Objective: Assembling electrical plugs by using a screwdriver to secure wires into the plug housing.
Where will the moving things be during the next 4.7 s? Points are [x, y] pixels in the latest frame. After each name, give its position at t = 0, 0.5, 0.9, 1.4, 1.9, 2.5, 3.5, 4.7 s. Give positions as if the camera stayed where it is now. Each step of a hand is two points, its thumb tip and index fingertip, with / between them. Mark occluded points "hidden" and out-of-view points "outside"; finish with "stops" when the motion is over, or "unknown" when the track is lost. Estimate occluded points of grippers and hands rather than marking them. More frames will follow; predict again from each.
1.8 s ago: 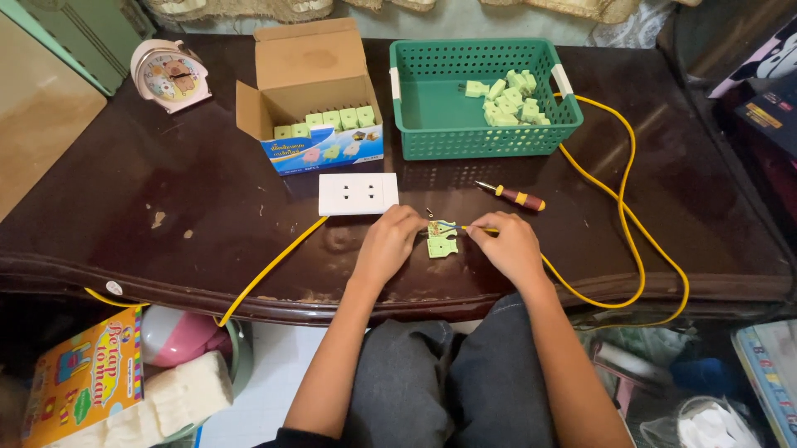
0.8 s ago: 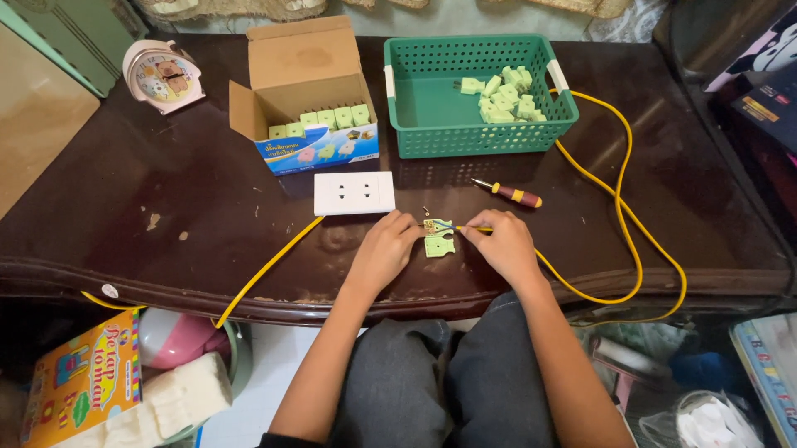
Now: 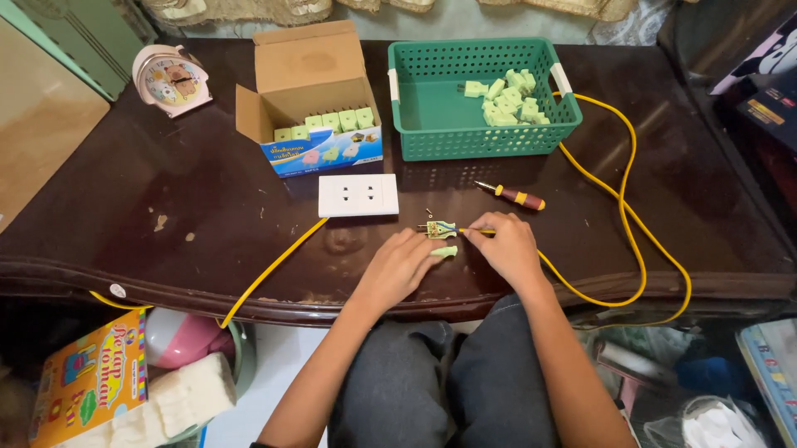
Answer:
light green plug body with metal prongs: [441, 230] [443, 230] [444, 228] [443, 230] [455, 211] [443, 213] [419, 213] [421, 207]
light green plug cover: [445, 251] [450, 236] [447, 229] [444, 230] [457, 211] [443, 211] [420, 212] [421, 205]
left hand: [440, 260]/[441, 249] [445, 249]/[447, 229] [441, 240]/[443, 227] [438, 241]/[440, 229] [436, 235]/[427, 210] [432, 225]/[425, 229] [418, 217]/[410, 210] [427, 231]/[419, 211]
right hand: [468, 234]/[470, 233] [466, 233]/[470, 233] [467, 233]/[469, 233] [461, 240]/[463, 226] [460, 223]/[466, 215] [444, 222]/[451, 215] [427, 223]/[421, 218] [430, 217]/[424, 214]

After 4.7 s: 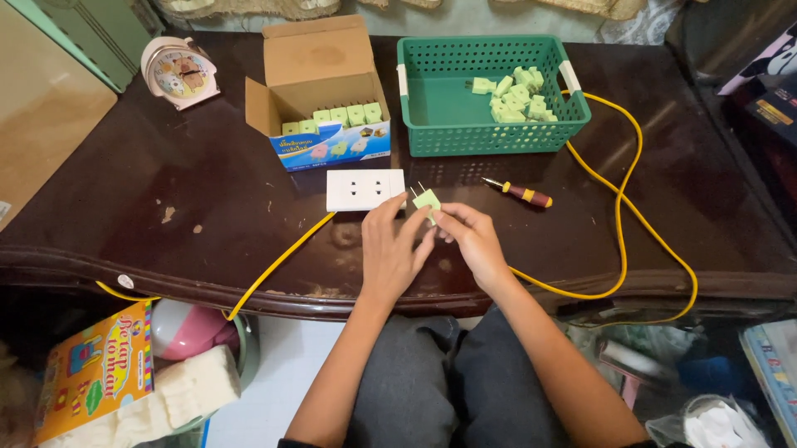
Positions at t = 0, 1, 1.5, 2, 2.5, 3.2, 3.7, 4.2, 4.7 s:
light green plug body with metal prongs: [427, 203] [427, 205] [428, 206] [429, 207] [426, 210] [420, 213] [418, 212] stops
light green plug cover: [427, 202] [427, 203] [428, 204] [429, 206] [426, 210] [420, 213] [418, 212] stops
red and yellow screwdriver: [522, 193] [522, 193] [522, 193] [522, 193] [522, 193] [519, 192] [461, 234] [453, 238] [441, 242]
left hand: [434, 227]/[426, 207] [435, 228]/[428, 212] [435, 228]/[428, 215] [435, 229]/[428, 217] [434, 226]/[415, 207] [422, 223]/[410, 200] [420, 223]/[406, 204] stops
right hand: [436, 213]/[430, 210] [435, 217]/[430, 215] [433, 217]/[428, 213] [434, 218]/[428, 214] [436, 218]/[431, 216] [522, 195]/[535, 178] [461, 238]/[461, 230] [447, 241]/[450, 238] [437, 246]/[444, 240]

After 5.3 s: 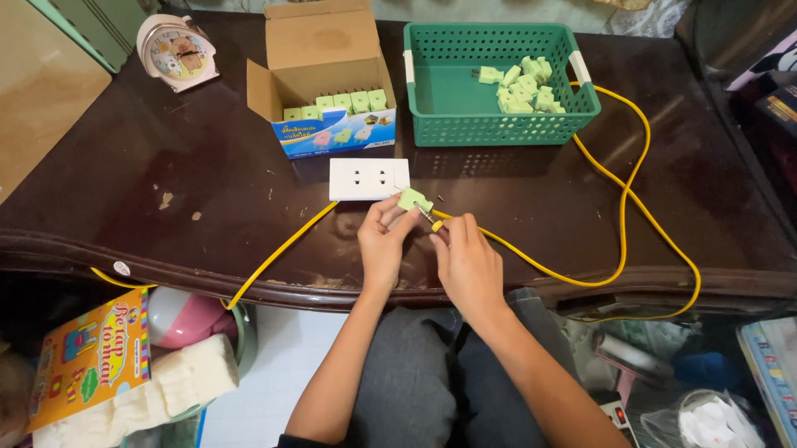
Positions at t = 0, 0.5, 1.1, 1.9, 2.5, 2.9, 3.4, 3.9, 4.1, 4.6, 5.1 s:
red and yellow screwdriver: [445, 233] [450, 232] [453, 230] [511, 191] [511, 189] [506, 191] [514, 195] stops
right hand: [433, 239]/[446, 232] [434, 235]/[446, 227] [435, 233]/[446, 223] [499, 192]/[509, 188] [503, 193]/[512, 188] [494, 193]/[508, 185] [418, 220]/[419, 212] stops

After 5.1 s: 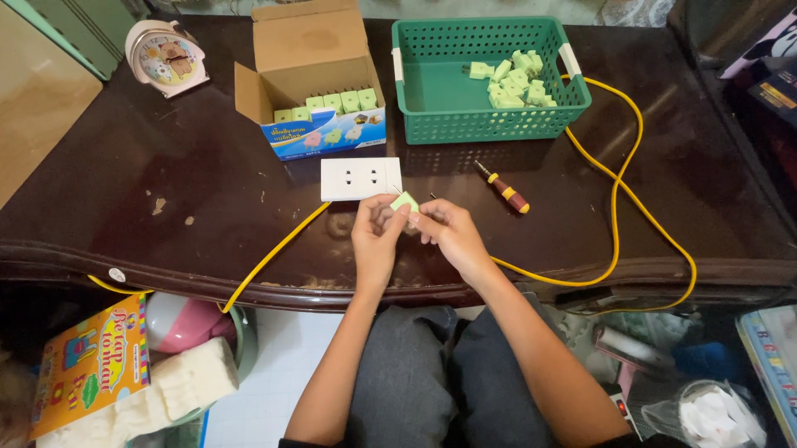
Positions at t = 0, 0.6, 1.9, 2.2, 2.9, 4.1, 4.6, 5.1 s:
light green plug body with metal prongs: [405, 204] [417, 189] [399, 193] [400, 193] [409, 197] [395, 194] stops
light green plug cover: [405, 204] [417, 189] [398, 193] [399, 193] [408, 197] [393, 194] stops
red and yellow screwdriver: [504, 189] [504, 189] [504, 189] [504, 189] [504, 189] [436, 217] stops
left hand: [407, 207]/[394, 197] [419, 216]/[420, 194] [403, 200]/[400, 192] [401, 199]/[402, 193] [404, 203]/[409, 198] [395, 203]/[394, 196] stops
right hand: [414, 217]/[413, 215] [423, 201]/[417, 200] [427, 203]/[436, 194] [430, 194]/[432, 191] [422, 186]/[434, 170] [423, 221]/[428, 211] [414, 233]/[432, 205] [425, 210]/[427, 214]

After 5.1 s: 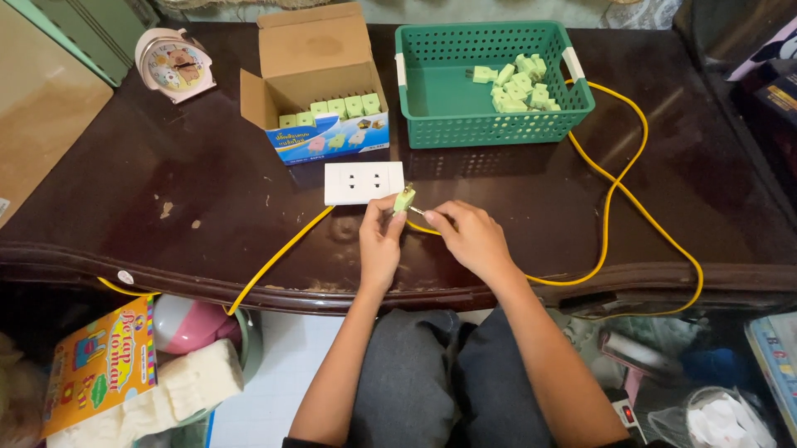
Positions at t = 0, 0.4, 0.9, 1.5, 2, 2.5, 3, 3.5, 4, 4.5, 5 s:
red and yellow screwdriver: [443, 221] [441, 226] [440, 222] [438, 223] [440, 230] [440, 225] [440, 228] [439, 224] [436, 224] [434, 229] [432, 235]
right hand: [429, 213]/[431, 217] [414, 234]/[437, 215] [428, 213]/[433, 229] [422, 215]/[429, 220] [414, 237]/[438, 213] [429, 210]/[433, 231] [419, 231]/[434, 226] [414, 217]/[429, 213] [421, 214]/[426, 230] [410, 230]/[422, 224] [416, 214]/[409, 234]

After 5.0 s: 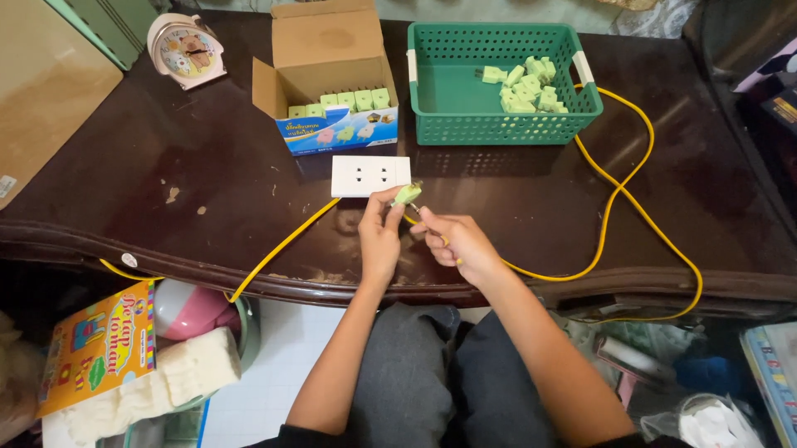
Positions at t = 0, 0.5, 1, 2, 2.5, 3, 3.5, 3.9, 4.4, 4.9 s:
light green plug body with metal prongs: [407, 194] [392, 188] [392, 177] [389, 158] [385, 163] stops
light green plug cover: [405, 194] [392, 188] [392, 177] [389, 158] [385, 163] stops
red and yellow screwdriver: [437, 231] [462, 194] [495, 195] stops
yellow electrical cable: [619, 188] [620, 188] [623, 189] [599, 161] stops
left hand: [398, 204]/[402, 190] [390, 201]/[377, 186] [408, 189]/[390, 155] [395, 195]/[343, 156] stops
right hand: [422, 210]/[414, 230] [452, 191]/[457, 191] [406, 217]/[400, 222] [375, 165]/[387, 157] [372, 175]/[383, 156] [384, 183]/[385, 157] stops

